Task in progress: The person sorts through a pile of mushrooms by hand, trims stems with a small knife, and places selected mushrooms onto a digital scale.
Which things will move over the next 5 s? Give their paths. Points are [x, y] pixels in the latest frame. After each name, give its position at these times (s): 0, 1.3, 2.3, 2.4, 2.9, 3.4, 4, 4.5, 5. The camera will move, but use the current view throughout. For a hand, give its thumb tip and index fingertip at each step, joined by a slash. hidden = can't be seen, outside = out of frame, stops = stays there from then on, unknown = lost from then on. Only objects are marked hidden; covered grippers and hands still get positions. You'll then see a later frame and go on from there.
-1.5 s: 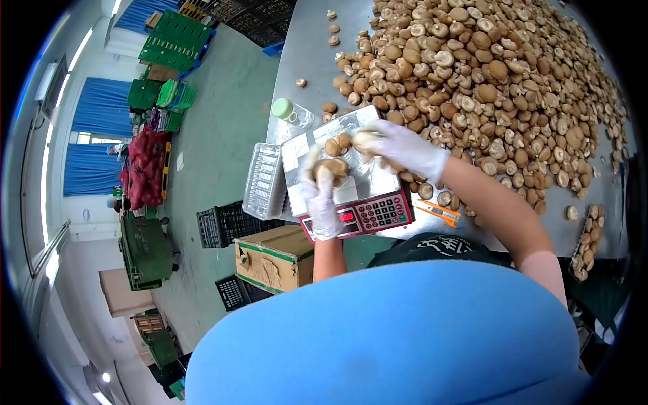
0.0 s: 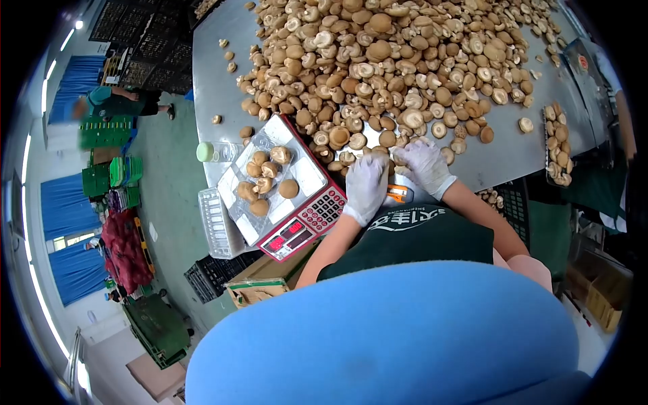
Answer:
handful of brown mushrooms: hidden hidden hidden hidden hidden [454, 114] [444, 122] [429, 128] [431, 144]
left hand: [388, 168]/[386, 161] [361, 132]/[348, 114] [434, 167]/[451, 137] [444, 156]/[454, 124] [447, 106]/[448, 98] [454, 123]/[450, 93] [442, 126]/[447, 106] [417, 120]/[434, 118] [424, 125]/[439, 124]
right hand: [400, 169]/[400, 157] [444, 158]/[441, 160] [485, 138]/[471, 116] [489, 143]/[479, 127] [511, 153]/[508, 139] [490, 114]/[493, 103] [479, 132]/[466, 112] [478, 118]/[456, 117] [435, 144]/[433, 125]

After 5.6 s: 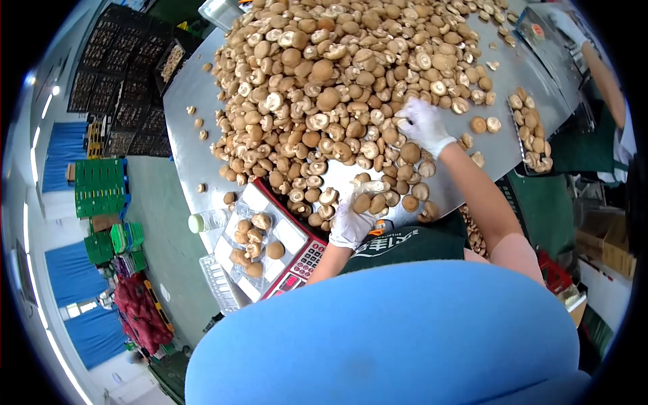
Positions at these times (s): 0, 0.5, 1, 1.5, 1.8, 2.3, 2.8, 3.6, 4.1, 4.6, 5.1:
round brown mushroom: [274, 250] [274, 250] [274, 250] [274, 250] [274, 250] [270, 254] [264, 259] [253, 268] stops
handful of brown mushrooms: [369, 204] [377, 177] [361, 191] [305, 230] [240, 259] [236, 273] stops
handful of brown mushrooms: hidden hidden hidden hidden hidden hidden hidden hidden hidden [367, 172] [373, 187]
left hand: [351, 187]/[372, 181] [383, 190]/[373, 158] [371, 202]/[357, 175] [315, 236]/[297, 222] [251, 259]/[236, 256] [286, 249]/[274, 237] [257, 232]/[238, 223] [363, 235]/[370, 223] [391, 180]/[391, 166] [356, 168]/[371, 156] [379, 188]/[383, 173]
right hand: [404, 118]/[402, 118] [383, 158]/[379, 163] [374, 191]/[381, 183] [379, 193]/[379, 193] [423, 155]/[418, 154] [429, 158]/[425, 155] [444, 146]/[445, 143] [420, 218]/[414, 205] [426, 191]/[427, 183] [402, 174]/[398, 168] [399, 180]/[398, 182]

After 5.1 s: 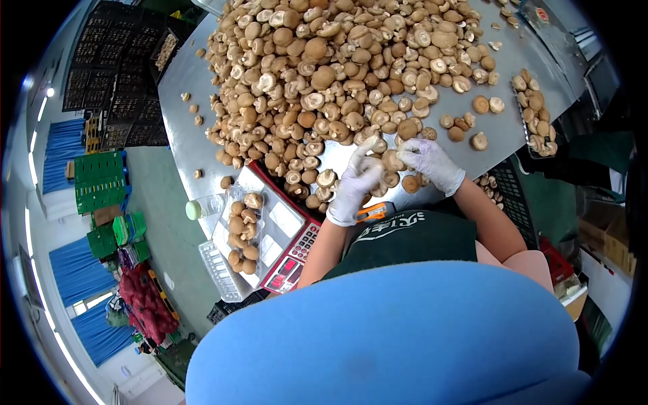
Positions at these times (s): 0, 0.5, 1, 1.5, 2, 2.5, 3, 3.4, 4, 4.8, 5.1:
orange utility knife: [373, 213] [373, 213] [373, 213] [373, 213] [373, 213] [373, 213] [373, 213] [373, 213] [373, 213] [381, 210] [387, 206]
handful of brown mushrooms: [371, 167] [379, 183] [382, 166] [235, 211] [239, 212] [238, 203] stops
bunch of small mushrooms: hidden hidden hidden hidden hidden [370, 180] [370, 180] [370, 180] [370, 180] [424, 154] [447, 153]
left hand: [376, 168]/[381, 152] [385, 182]/[389, 170] [393, 182]/[383, 147] [255, 208]/[237, 193] [254, 220]/[236, 203] [251, 236]/[229, 227] [245, 237]/[220, 233] [369, 181]/[366, 159] [387, 200]/[362, 155] [415, 176]/[389, 132] [439, 175]/[417, 123]
right hand: [398, 159]/[398, 162] [409, 133]/[399, 116] [398, 154]/[391, 155] [415, 141]/[406, 152] [427, 142]/[418, 149] [430, 138]/[426, 138] [377, 127]/[372, 124] [429, 133]/[424, 127] [498, 135]/[497, 129] [469, 107]/[457, 106] [456, 107]/[450, 106]

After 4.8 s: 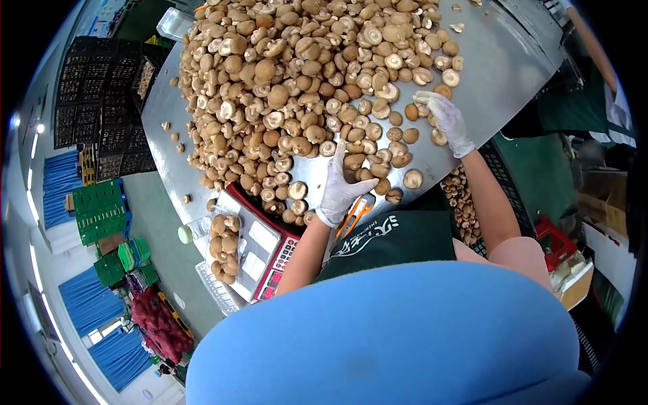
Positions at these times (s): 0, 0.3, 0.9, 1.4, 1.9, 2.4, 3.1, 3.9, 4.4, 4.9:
bunch of small mushrooms: [380, 160] [406, 154] [473, 193] hidden hidden hidden hidden hidden hidden hidden
bunch of small mushrooms: hidden hidden hidden hidden hidden hidden [357, 156] [357, 156] [366, 149] [380, 147]
left hand: [377, 182]/[349, 140] [402, 177]/[377, 126] [464, 209]/[478, 168] [368, 150]/[347, 116] [381, 162]/[381, 148] [376, 164]/[364, 130] [342, 155]/[324, 126] [323, 182]/[305, 158] [348, 184]/[324, 147] [369, 190]/[341, 146]
right hand: [430, 100]/[418, 100] [416, 102]/[410, 102] [506, 157]/[507, 159] [381, 116]/[376, 104] [384, 86]/[381, 68] [377, 136]/[367, 114] [354, 126]/[346, 106] [353, 129]/[337, 120] [409, 115]/[404, 101] [415, 110]/[414, 101]

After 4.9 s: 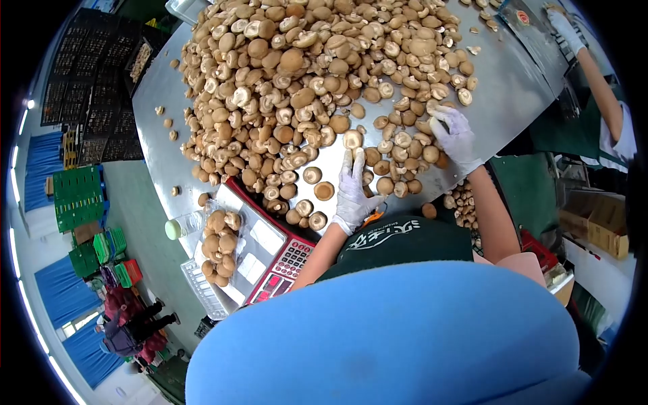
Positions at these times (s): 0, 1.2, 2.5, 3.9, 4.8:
bunch of small mushrooms: [405, 154] [467, 183] [478, 215] hidden hidden
handful of small mushrooms: hidden [429, 136] [457, 171] [481, 192] hidden
bunch of small mushrooms: hidden hidden hidden [440, 74] [424, 92]
left hand: [381, 195]/[359, 149] [461, 208]/[457, 152] [447, 186]/[455, 148] [363, 217]/[369, 204] [399, 131]/[374, 83]
right hand: [434, 122]/[433, 114] [459, 143]/[458, 149] [462, 156]/[460, 147] [447, 105]/[441, 87] [419, 72]/[408, 69]

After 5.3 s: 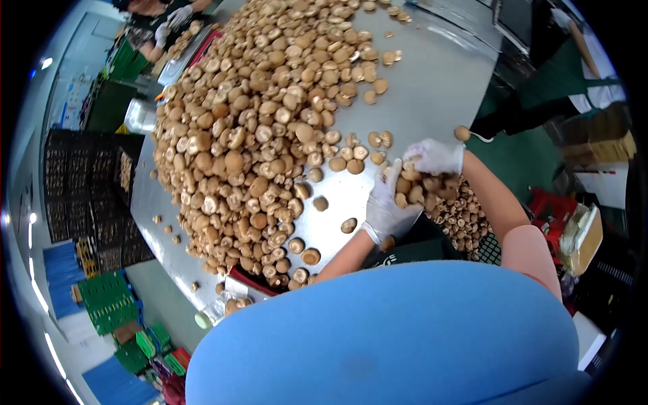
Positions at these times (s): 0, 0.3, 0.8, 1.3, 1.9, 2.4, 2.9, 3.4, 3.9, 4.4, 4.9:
bunch of small mushrooms: [421, 186] [456, 215] [456, 215] hidden hidden hidden hidden hidden hidden hidden hidden
brown mushroom: hidden hidden hidden [311, 180] [333, 188] [313, 237] [311, 292] [296, 333] [235, 341] [245, 349] [245, 349]
brown mushroom: hidden hidden hidden [343, 127] [343, 163] [333, 201] [319, 246] [226, 306] [230, 305] [233, 312] [233, 312]
left hand: [422, 209]/[398, 159] [445, 236]/[454, 190] [352, 246]/[338, 231] [340, 190]/[319, 176] [345, 193]/[317, 168] [308, 245]/[304, 224] [301, 299]/[306, 288] [298, 336]/[283, 328] [241, 339]/[232, 338] [245, 375]/[242, 370] [252, 364]/[249, 359]
right hand: [413, 167]/[404, 162] [475, 163]/[471, 154] [391, 117]/[386, 107] [338, 140]/[328, 121] [334, 168]/[326, 159] [319, 192]/[320, 213] [311, 256]/[292, 258] [222, 325]/[213, 321] [223, 320]/[208, 314] [231, 289]/[230, 281] [232, 294]/[229, 285]

